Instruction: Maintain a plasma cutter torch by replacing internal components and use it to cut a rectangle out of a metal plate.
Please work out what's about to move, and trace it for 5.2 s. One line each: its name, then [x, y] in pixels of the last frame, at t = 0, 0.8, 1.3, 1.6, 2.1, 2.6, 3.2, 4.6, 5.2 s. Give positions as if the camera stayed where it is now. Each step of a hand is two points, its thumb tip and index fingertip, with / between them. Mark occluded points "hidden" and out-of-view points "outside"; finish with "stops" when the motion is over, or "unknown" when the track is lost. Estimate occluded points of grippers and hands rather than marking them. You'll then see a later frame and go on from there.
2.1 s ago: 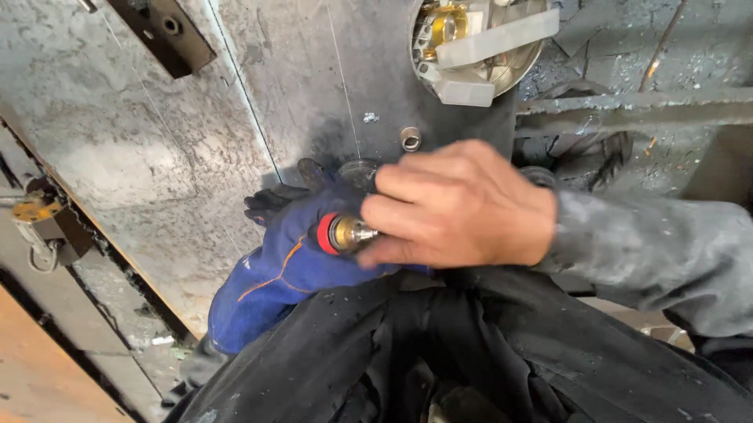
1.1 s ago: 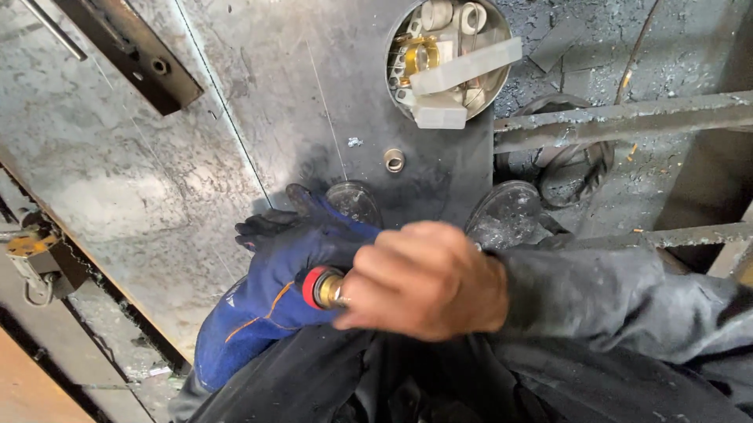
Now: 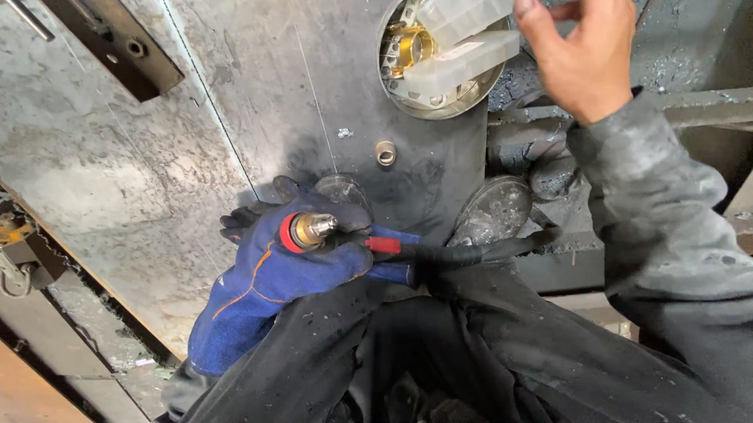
plasma torch with red collar and trigger: [324, 237] [320, 231] [317, 227] [315, 222] [311, 204] [303, 187] [300, 174] [304, 173] [328, 168]
silver torch nozzle tip: [325, 223] [326, 211] [325, 205] [325, 200] [332, 179] [326, 154] [324, 140] [325, 138] [368, 130]
clear plastic compartment box: [461, 41] [440, 47] [460, 22] stops
flat metal wrench with holes: [400, 89] [400, 89] [400, 89] [400, 89] [386, 70] [380, 75] [374, 62] hidden [398, 136]
black torch cable: [506, 249] [497, 250] [491, 248] [487, 243] [479, 242] [472, 236] [463, 230] [471, 235] hidden
left hand: [356, 262]/[353, 224] [355, 255]/[354, 219] [352, 248]/[355, 220] [351, 243]/[352, 218] [353, 233]/[351, 211] [346, 216]/[345, 183] [342, 207]/[339, 143] [345, 205]/[342, 155] [374, 214]/[367, 177]
right hand: [535, 17]/[542, 6] [446, 111]/[438, 69] [479, 27]/outside [425, 72]/[433, 60] [404, 86]/[423, 80] [398, 95]/[411, 84] [400, 77]/[397, 65] [407, 87]/[399, 78] [428, 157]/[443, 161]

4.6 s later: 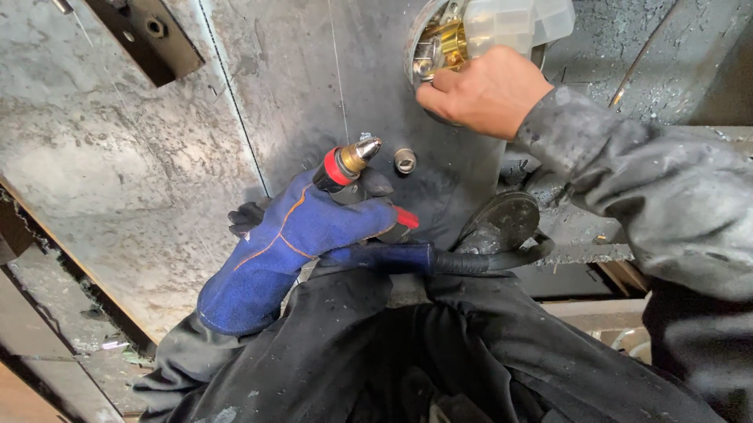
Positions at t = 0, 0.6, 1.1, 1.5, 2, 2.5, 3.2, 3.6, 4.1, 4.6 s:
plasma torch with red collar and trigger: [344, 182] [378, 183] [385, 193] [408, 208] [418, 230] [412, 226] [359, 207] [331, 224] [348, 235] [356, 243]
silver torch nozzle tip: [368, 148] [425, 149] [439, 159] [472, 189] [486, 217] [467, 204] [384, 171] [329, 191] [384, 208] [413, 222]
beige ceramic shield cup: [405, 160] [405, 160] [405, 160] [405, 160] [405, 160] [405, 160] [405, 160] [405, 160] [416, 210] [397, 214]
flat metal wrench with holes: hidden [464, 165] [448, 181] [468, 205] [471, 219] [453, 205] [502, 113] [450, 108] stops
black torch cable: [512, 260] hidden hidden hidden hidden hidden [521, 289] [479, 280] [489, 312] [469, 326]
left hand: [384, 218]/[381, 166] [424, 234]/[413, 194] [434, 248]/[430, 210] [456, 246]/[432, 198] [460, 260]/[446, 232] [457, 244]/[451, 224] [402, 221]/[403, 194] [368, 238]/[365, 204] [393, 263]/[398, 222] [400, 277]/[407, 231]
right hand: [447, 100]/[441, 91] [487, 184]/[502, 189] [440, 185]/[465, 193] [468, 223]/[495, 181] [461, 244]/[482, 238] [461, 233]/[463, 224] [502, 133]/[508, 123] [419, 183]/[419, 162] [427, 239]/[411, 202] [405, 283]/[389, 217]

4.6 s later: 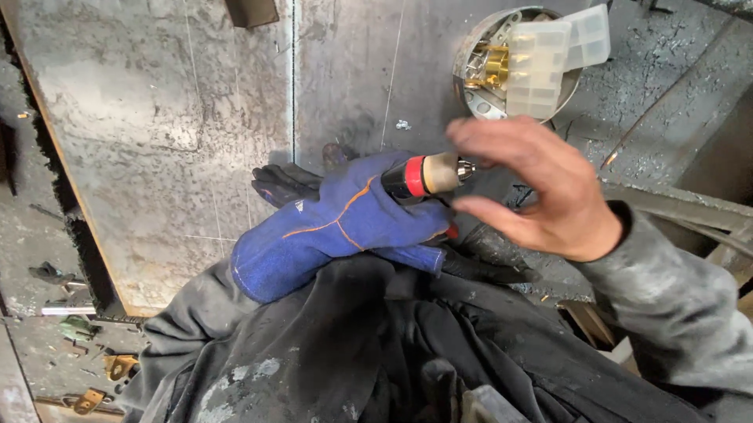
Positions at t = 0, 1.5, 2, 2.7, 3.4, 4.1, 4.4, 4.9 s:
plasma torch with red collar and trigger: [407, 182] [403, 132] [434, 136] [442, 128] stops
silver torch nozzle tip: [465, 169] [425, 75] [441, 68] [433, 60] stops
beige ceramic shield cup: [440, 173] [411, 88] [431, 76] [419, 72] stops
black torch cable: [500, 273] hidden hidden hidden hidden [629, 335] hidden hidden
left hand: [443, 219]/[454, 181] [425, 160]/[414, 174] [444, 125]/[433, 144] [461, 259]/[424, 242] [503, 274]/[504, 247] [653, 293]/[594, 261] outside outside/[720, 301]
right hand: [456, 213]/[468, 135] [436, 247]/[456, 224] [449, 243]/[467, 242] [441, 244]/[401, 217] [566, 258]/[572, 214] [701, 128]/outside outside outside

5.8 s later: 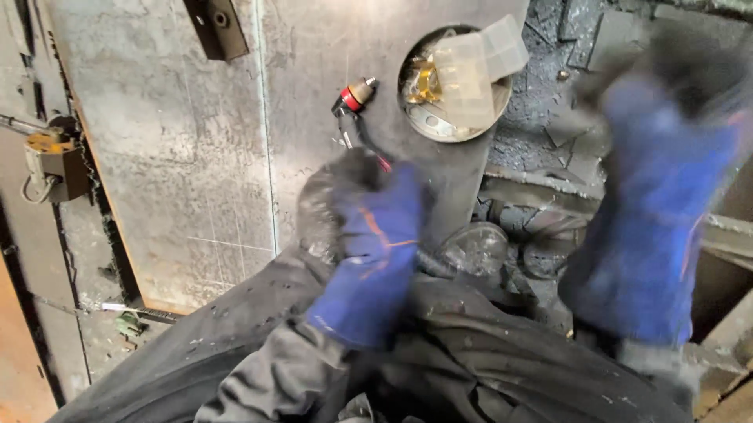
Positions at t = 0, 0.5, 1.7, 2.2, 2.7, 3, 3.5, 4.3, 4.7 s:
plasma torch with red collar and trigger: [355, 133] [351, 141] [460, 174] [480, 179] [505, 190] [505, 185] [530, 189] [594, 220] [658, 259]
silver torch nozzle tip: [372, 82] [380, 93] [559, 169] [576, 174] [620, 192] [624, 187] [629, 196] [671, 230] hidden
beige ceramic shield cup: [362, 90] [368, 100] [532, 160] [553, 163] [593, 184] [598, 177] [606, 186] [656, 219] [689, 270]
left hand: [436, 276]/[449, 258] [379, 143]/[362, 155] [477, 201]/[490, 185] [496, 206]/[506, 192] [522, 224]/[524, 201] [532, 221]/[531, 204] [549, 227]/[555, 212] [595, 255]/[602, 227] [650, 304]/[633, 284]
right hand: [642, 99]/[646, 90] [397, 277]/[402, 236] [511, 178]/[531, 128] [529, 175]/[552, 139] [584, 188]/[596, 145] [630, 193]/[599, 134] [615, 188]/[620, 139] [679, 227]/[675, 182] [712, 261]/[701, 235]

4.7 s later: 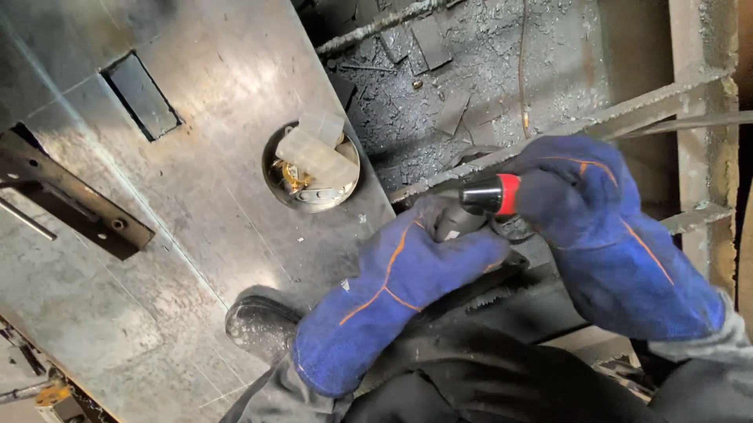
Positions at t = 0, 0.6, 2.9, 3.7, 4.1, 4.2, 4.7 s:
plasma torch with red collar and trigger: [461, 216] [493, 215] [543, 241] [387, 253] hidden hidden hidden
black torch cable: hidden hidden hidden [554, 256] [493, 273] [506, 269] [608, 275]
left hand: [496, 245]/[490, 232] [526, 246]/[497, 224] [509, 257]/[496, 250] [567, 196]/[563, 185] [477, 149]/[476, 145] [449, 157]/[450, 153] [555, 171]/[560, 165]
right hand: [499, 193]/[505, 168] [542, 182]/[551, 154] [571, 238]/[582, 222] [560, 192]/[559, 176] [520, 188]/[518, 178] [520, 191]/[519, 180] [720, 295]/[722, 274]

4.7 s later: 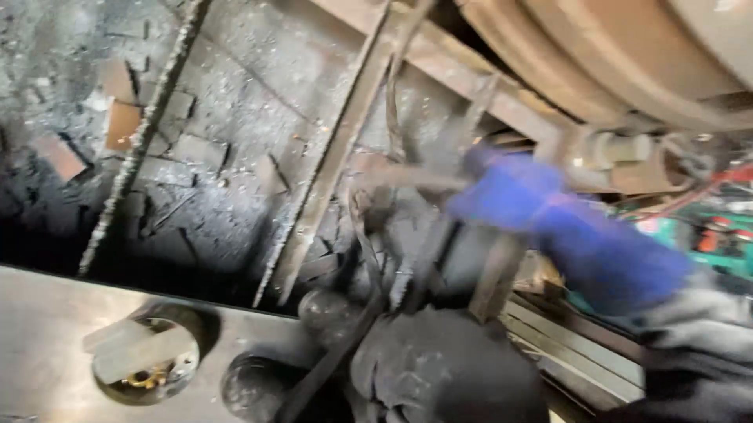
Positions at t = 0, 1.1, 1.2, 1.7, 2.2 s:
black torch cable: [374, 264] [388, 249] [337, 227] [323, 357] [322, 350]
left hand: [302, 208]/[306, 196] [259, 272]/[260, 257] [216, 322]/[216, 307] outside [158, 415]/[157, 404]
right hand: [440, 218]/[449, 187] [406, 226]/[423, 155] [315, 248]/[320, 178] [152, 379]/[152, 327] [81, 368]/[104, 337]

